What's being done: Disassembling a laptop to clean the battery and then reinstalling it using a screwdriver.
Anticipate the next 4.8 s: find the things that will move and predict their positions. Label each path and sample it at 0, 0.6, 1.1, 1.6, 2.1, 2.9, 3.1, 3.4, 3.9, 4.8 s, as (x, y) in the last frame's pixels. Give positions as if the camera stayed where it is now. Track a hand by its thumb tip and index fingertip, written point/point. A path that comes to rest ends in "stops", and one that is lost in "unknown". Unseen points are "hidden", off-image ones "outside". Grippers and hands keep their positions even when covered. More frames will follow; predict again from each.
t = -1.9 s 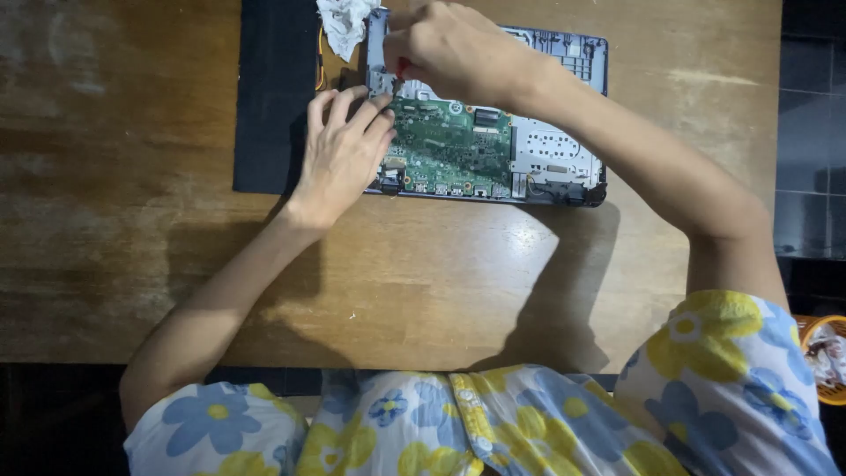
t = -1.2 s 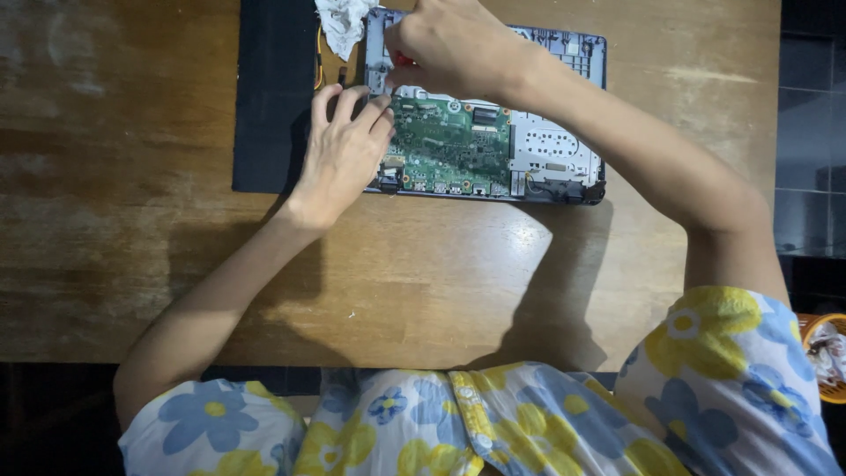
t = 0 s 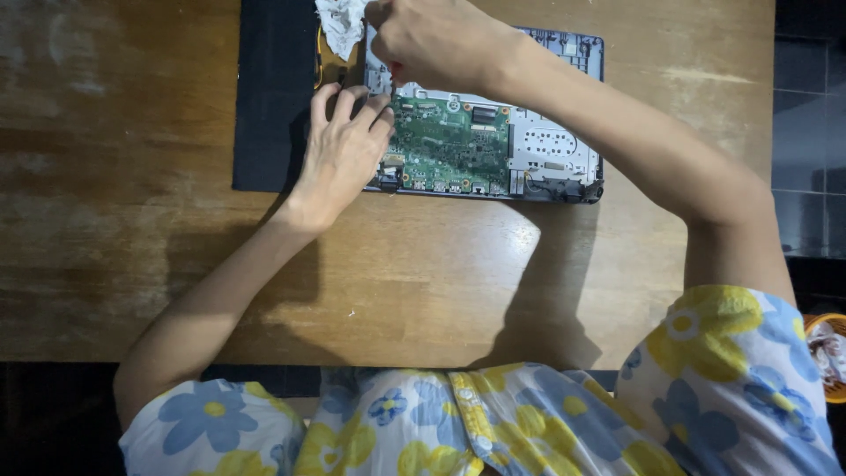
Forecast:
left hand: (388, 127)/(387, 113) (387, 127)/(387, 115) (388, 124)/(386, 114) (387, 125)/(389, 116) (386, 129)/(388, 116) (386, 131)/(390, 116) (383, 126)/(384, 116) (407, 74)/(384, 50) (407, 74)/(393, 65) (418, 79)/(397, 59)
right hand: (395, 75)/(403, 60) (391, 83)/(412, 52) (388, 85)/(414, 49) (391, 91)/(413, 58) (385, 94)/(404, 57) (387, 86)/(393, 63) (382, 77)/(397, 67) (379, 94)/(403, 71) (390, 52)/(401, 47) (393, 57)/(407, 42)

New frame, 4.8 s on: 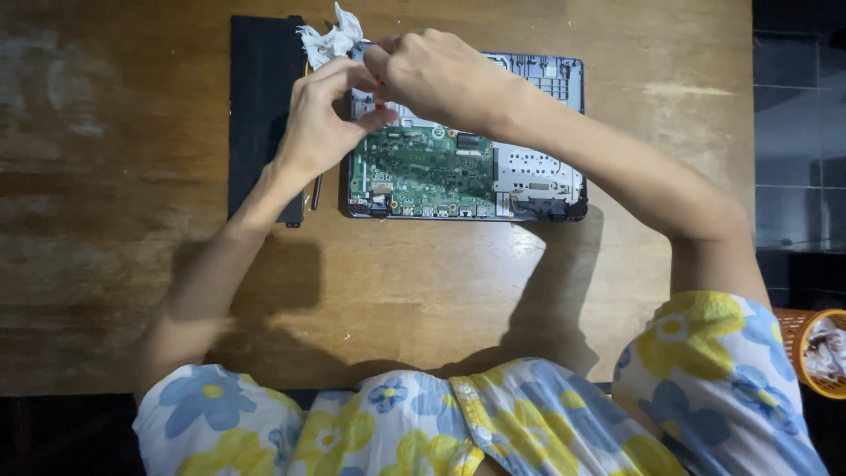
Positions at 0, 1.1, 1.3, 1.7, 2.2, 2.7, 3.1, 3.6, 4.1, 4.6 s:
red-handled screwdriver: (379, 104) (380, 92) (380, 89) (380, 94) (384, 94) (290, 61) (275, 84) (319, 138) (329, 157) (333, 149)
thin black brush: (317, 188) (317, 188) (317, 188) (317, 188) (317, 188) (317, 188) (308, 194) (368, 133) (419, 150) (503, 145)
left hand: (400, 112)/(379, 95) (397, 109)/(390, 77) (390, 99)/(386, 78) (382, 103)/(389, 83) (385, 99)/(391, 81) (303, 73)/(295, 72) (288, 89)/(274, 97) (329, 136)/(320, 147) (334, 157)/(318, 158) (380, 150)/(369, 116)
right hand: (376, 91)/(389, 76) (395, 73)/(386, 65) (371, 103)/(379, 57) (373, 94)/(374, 62) (384, 83)/(390, 67) (364, 103)/(345, 116) (322, 159)/(333, 156) (365, 135)/(369, 140) (410, 163)/(417, 161) (475, 174)/(482, 171)

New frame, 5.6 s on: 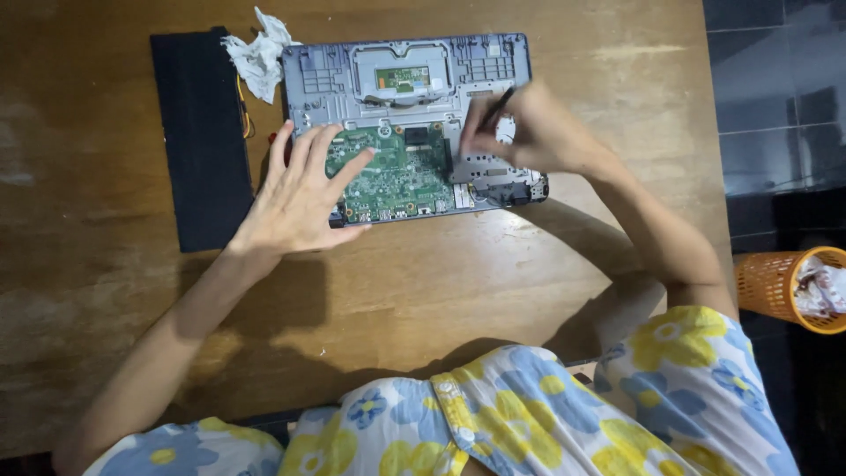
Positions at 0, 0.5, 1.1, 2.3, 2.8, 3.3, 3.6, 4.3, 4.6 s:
thin black brush: (484, 124) (465, 91) (380, 41) outside (344, 7) (346, 20) outside (359, 12) outside
left hand: (372, 225)/(370, 149) (370, 235)/(368, 158) (414, 156)/(387, 100) (410, 159)/(392, 121) (409, 160)/(391, 124) (409, 160)/(391, 127) (409, 160)/(392, 125) stops
right hand: (461, 154)/(463, 150) (450, 106)/(461, 100) (385, 67)/(390, 62) (367, 61)/(366, 56) (373, 64)/(374, 61) (369, 93)/(372, 90) (380, 57)/(381, 54) (374, 68)/(379, 68) (382, 41)/(386, 48)

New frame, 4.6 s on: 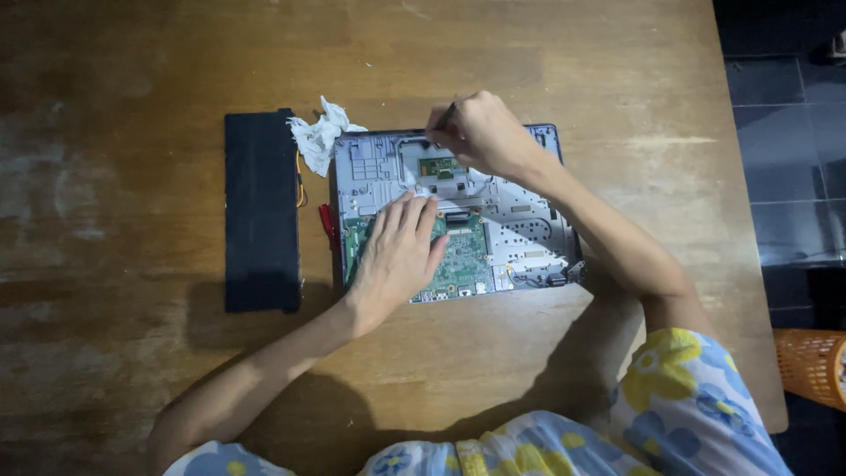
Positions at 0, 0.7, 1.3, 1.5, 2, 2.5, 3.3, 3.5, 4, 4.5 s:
thin black brush: (442, 122) (467, 120) (441, 153) (444, 154) (475, 147) (476, 125) (403, 135) (400, 151) (391, 154) (395, 142)
right hand: (433, 133)/(436, 138) (455, 139)/(468, 148) (426, 166)/(433, 163) (432, 172)/(441, 175) (469, 166)/(478, 169) (460, 134)/(455, 140) (393, 146)/(393, 150) (385, 171)/(395, 176) (380, 175)/(399, 179) (387, 162)/(407, 166)

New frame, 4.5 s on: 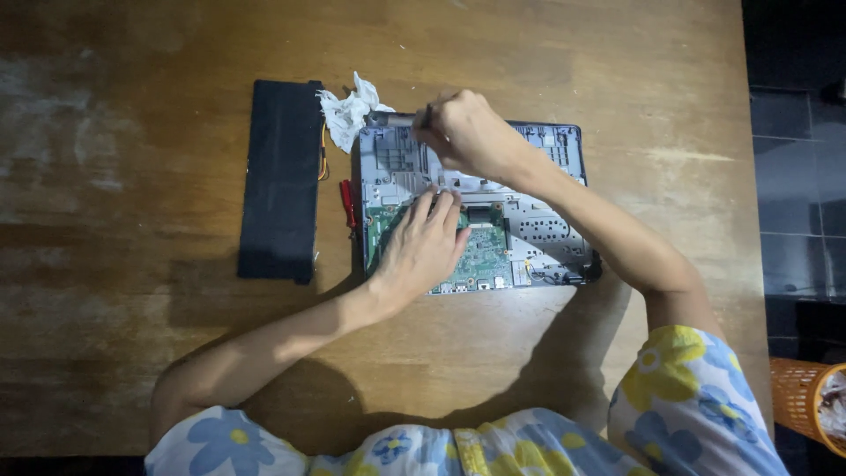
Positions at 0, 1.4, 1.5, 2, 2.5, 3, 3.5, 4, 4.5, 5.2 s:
thin black brush: (426, 124) (426, 104) (428, 104) (437, 90) (425, 101) (415, 103) (404, 110) (396, 116) (400, 96) (386, 129)
right hand: (416, 144)/(434, 150) (416, 120)/(415, 126) (413, 119)/(417, 127) (428, 102)/(424, 108) (405, 113)/(407, 116) (400, 113)/(398, 119) (393, 119)/(392, 125) (381, 129)/(385, 135) (411, 115)/(415, 131) (377, 138)/(406, 154)

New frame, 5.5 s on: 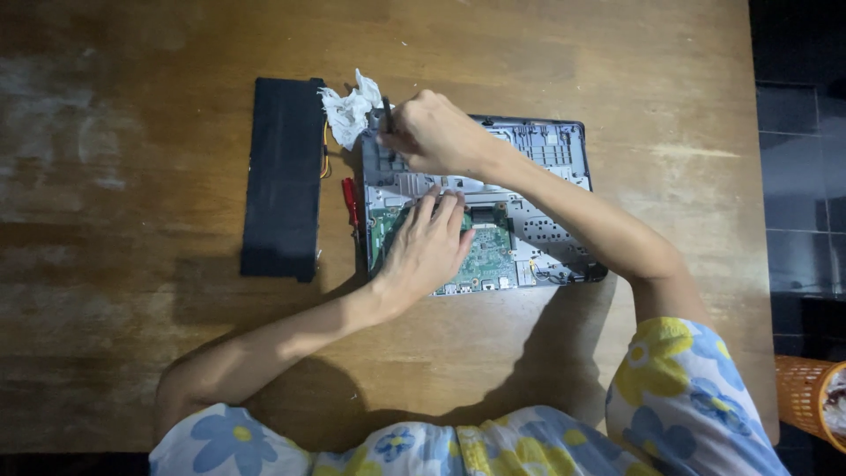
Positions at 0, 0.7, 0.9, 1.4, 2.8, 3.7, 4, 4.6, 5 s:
thin black brush: (389, 123) (391, 128) (389, 132) (401, 130) (380, 146) (393, 146) (398, 148) (397, 153) (406, 147)
right hand: (384, 146)/(407, 157) (396, 155)/(418, 162) (385, 157)/(410, 164) (388, 142)/(409, 156) (365, 163)/(375, 168) (373, 165)/(387, 175) (383, 171)/(397, 178) (377, 166)/(396, 176) (388, 163)/(395, 172)

